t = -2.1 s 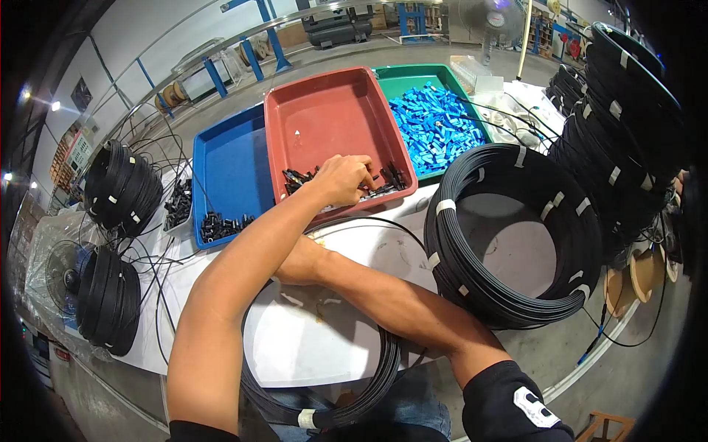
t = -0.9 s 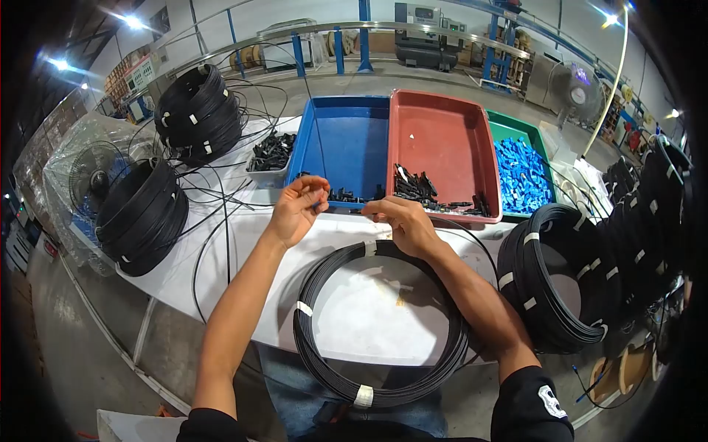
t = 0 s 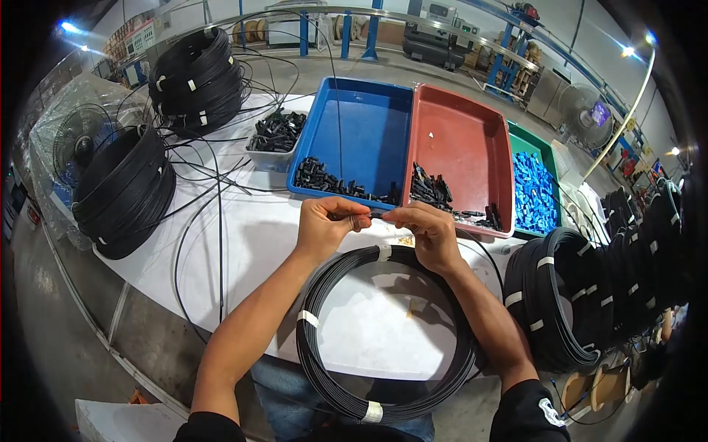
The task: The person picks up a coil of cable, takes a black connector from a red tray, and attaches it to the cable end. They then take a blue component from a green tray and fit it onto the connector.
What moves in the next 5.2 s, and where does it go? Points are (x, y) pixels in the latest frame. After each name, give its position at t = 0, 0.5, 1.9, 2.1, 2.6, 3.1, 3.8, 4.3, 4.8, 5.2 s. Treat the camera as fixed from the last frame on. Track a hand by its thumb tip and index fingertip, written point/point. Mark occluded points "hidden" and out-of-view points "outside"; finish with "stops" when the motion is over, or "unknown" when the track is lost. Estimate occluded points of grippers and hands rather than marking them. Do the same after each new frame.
coil of black cable with white tape: (386, 331) (391, 331) (419, 310) (415, 314) (420, 313) (414, 306) (418, 312) (397, 333) (389, 333) (385, 330)
blue connector housing: hidden hidden hidden hidden hidden hidden hidden (536, 177) (327, 206) (329, 207)
left hand: (365, 217)/(367, 211) (349, 220)/(362, 215) (341, 225)/(338, 222) (344, 231)/(340, 227) (363, 172)/(366, 184) (542, 205)/(545, 202) (539, 208)/(546, 192) (539, 181)/(532, 130) (329, 215)/(321, 191) (330, 213)/(324, 185)
right hand: (410, 225)/(387, 215) (411, 232)/(386, 219) (396, 236)/(397, 218) (396, 237)/(395, 220) (395, 236)/(395, 226) (397, 239)/(395, 230) (415, 239)/(408, 224) (391, 242)/(388, 232) (396, 230)/(394, 222) (393, 228)/(394, 223)

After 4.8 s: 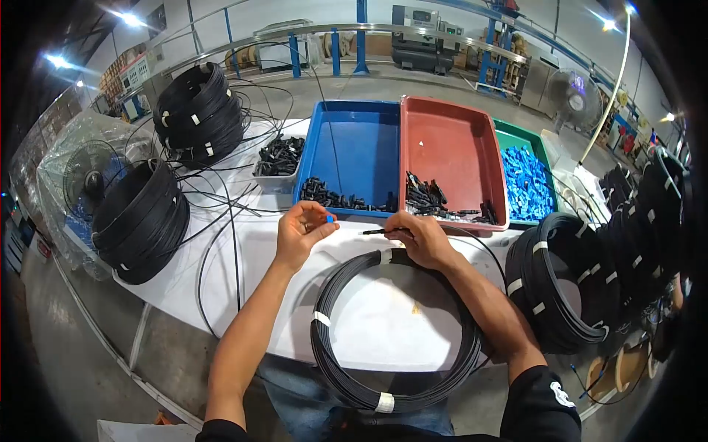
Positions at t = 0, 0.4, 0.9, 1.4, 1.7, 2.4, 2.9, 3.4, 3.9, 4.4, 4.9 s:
blue connector housing: (330, 219) (331, 220) (330, 229) (335, 232) (340, 234) (346, 238) (351, 244) (347, 240) (361, 241) (363, 243) (359, 250)
left hand: (332, 227)/(323, 206) (332, 225)/(326, 201) (332, 230)/(326, 220) (337, 238)/(331, 225) (347, 242)/(337, 230) (356, 247)/(339, 236) (361, 250)/(340, 240) (357, 245)/(343, 235) (368, 256)/(356, 227) (352, 244)/(344, 234) (374, 251)/(357, 220)
right hand: (393, 234)/(391, 227) (390, 233)/(390, 228) (391, 234)/(390, 228) (390, 235)/(390, 230) (389, 234)/(389, 231) (399, 246)/(372, 234) (399, 262)/(364, 243) (394, 245)/(389, 228) (390, 243)/(390, 229) (391, 249)/(390, 237) (384, 251)/(385, 234)

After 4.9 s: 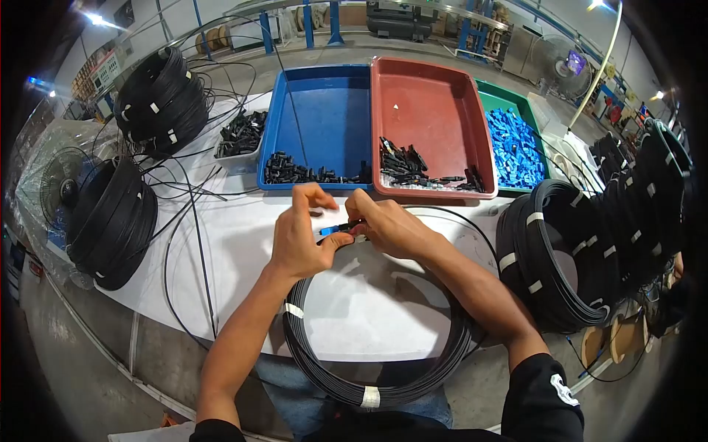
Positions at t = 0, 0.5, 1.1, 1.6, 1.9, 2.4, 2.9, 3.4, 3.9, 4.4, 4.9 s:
coil of black cable with white tape: (378, 318) (383, 322) (369, 341) (325, 398) (354, 423) (441, 360) (408, 360) (376, 347) (371, 332) (368, 317) (372, 307)
blue connector housing: (329, 230) (339, 210) hidden hidden hidden hidden (153, 292) hidden hidden hidden hidden
left hand: (345, 230)/(322, 196) (329, 406)/(344, 378) (218, 394)/(210, 389) (282, 386)/(286, 378) (303, 396)/(316, 371) (348, 382)/(369, 377) (245, 441)/(253, 432) (231, 425)/(189, 407) (318, 288)/(327, 245) (324, 260)/(343, 227) (340, 218)/(343, 202)
right hand: (357, 229)/(356, 210) (370, 223)/(365, 212) (352, 436)/(319, 398) outside outside/(494, 440) outside/(566, 412) (492, 412)/(513, 375) (460, 370)/(469, 351) (480, 342)/(511, 316) (451, 156)/(456, 145) (433, 135)/(437, 129)

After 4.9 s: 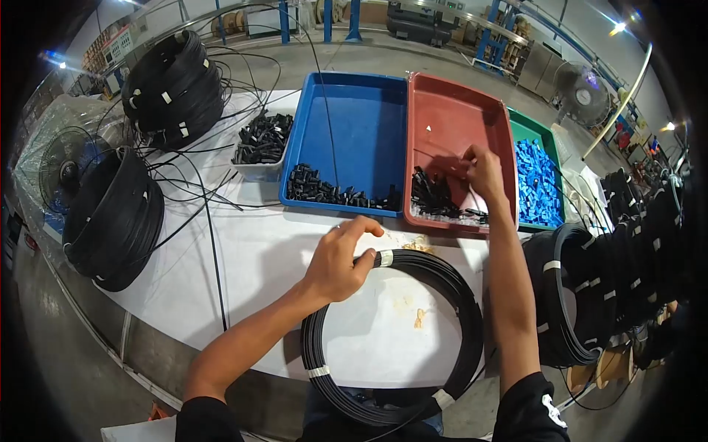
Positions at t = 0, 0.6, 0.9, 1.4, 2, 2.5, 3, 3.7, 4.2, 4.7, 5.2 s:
small black connector boot: hidden hidden hidden hidden hidden hidden hidden (366, 145) (391, 161) (397, 166) (405, 179)
left hand: (373, 252)/(378, 235) (331, 176)/(345, 180) (347, 186)/(346, 184) (360, 170)/(363, 155) (355, 179)/(362, 174) (357, 193)/(363, 190) (356, 192)/(366, 188) (366, 153)/(367, 141) (387, 165)/(387, 153) (394, 174)/(391, 163) (394, 186)/(394, 177)
right hand: (463, 163)/(467, 158) (455, 178)/(449, 168) (440, 183)/(438, 172) (442, 180)/(440, 172) (438, 185)/(434, 176) (435, 185)/(432, 177) (433, 188)/(430, 181) (435, 190)/(420, 176) (433, 181)/(427, 168) (434, 181)/(430, 167) (425, 189)/(421, 178)

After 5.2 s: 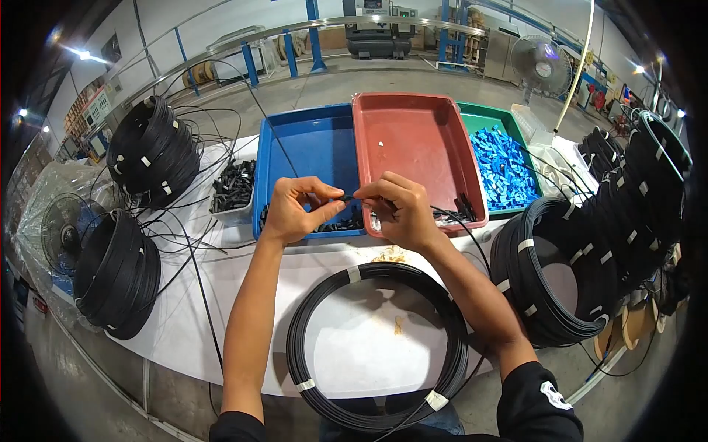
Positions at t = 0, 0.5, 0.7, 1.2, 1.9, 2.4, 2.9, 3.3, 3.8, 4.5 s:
black connector body: hidden hidden hidden hidden (395, 174) (299, 219) (297, 225) (299, 233) (306, 237) (308, 243)
left hand: (339, 207)/(337, 199) (306, 238)/(312, 210) (262, 210)/(257, 185) (410, 214)/(419, 210) (396, 177)/(388, 171) (306, 223)/(300, 206) (304, 225)/(299, 210) (306, 233)/(308, 224) (310, 243)/(305, 226) (313, 242)/(298, 232)
right hand: (369, 202)/(359, 194) (344, 248)/(345, 238) (344, 259)/(343, 249) (345, 269)/(337, 263) (347, 265)/(342, 262) (348, 263)/(340, 260) (346, 263)/(338, 259) (344, 264)/(339, 260) (344, 264)/(337, 260) (344, 247)/(339, 241)

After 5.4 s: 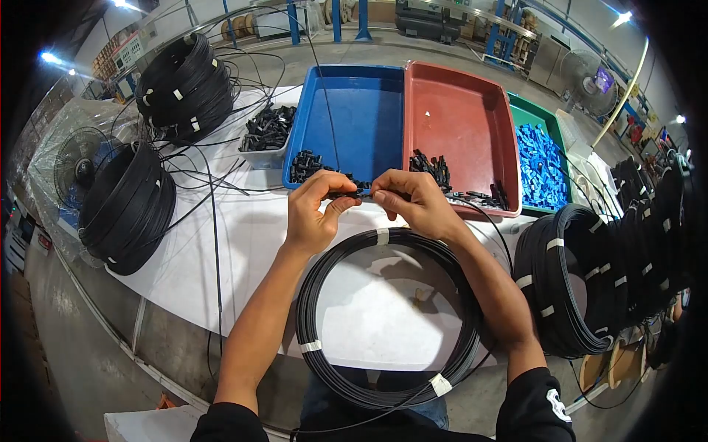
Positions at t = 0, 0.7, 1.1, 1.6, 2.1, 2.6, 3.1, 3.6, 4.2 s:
black connector body: (347, 194) (352, 198) (355, 202) (355, 208) (354, 201) (352, 202) (352, 207) (361, 210) (356, 200)
left hand: (353, 197)/(349, 188) (357, 199)/(353, 187) (353, 198)/(353, 193) (353, 201)/(354, 202) (343, 196)/(346, 196) (341, 203)/(346, 196) (349, 208)/(351, 199) (353, 204)/(344, 200) (354, 213)/(346, 181)
right hand: (375, 197)/(375, 198) (372, 198)/(369, 201) (370, 202)/(367, 206) (367, 208)/(364, 215) (369, 212)/(371, 199) (376, 204)/(378, 197) (381, 213)/(372, 208) (381, 213)/(373, 202) (382, 197)/(379, 189)

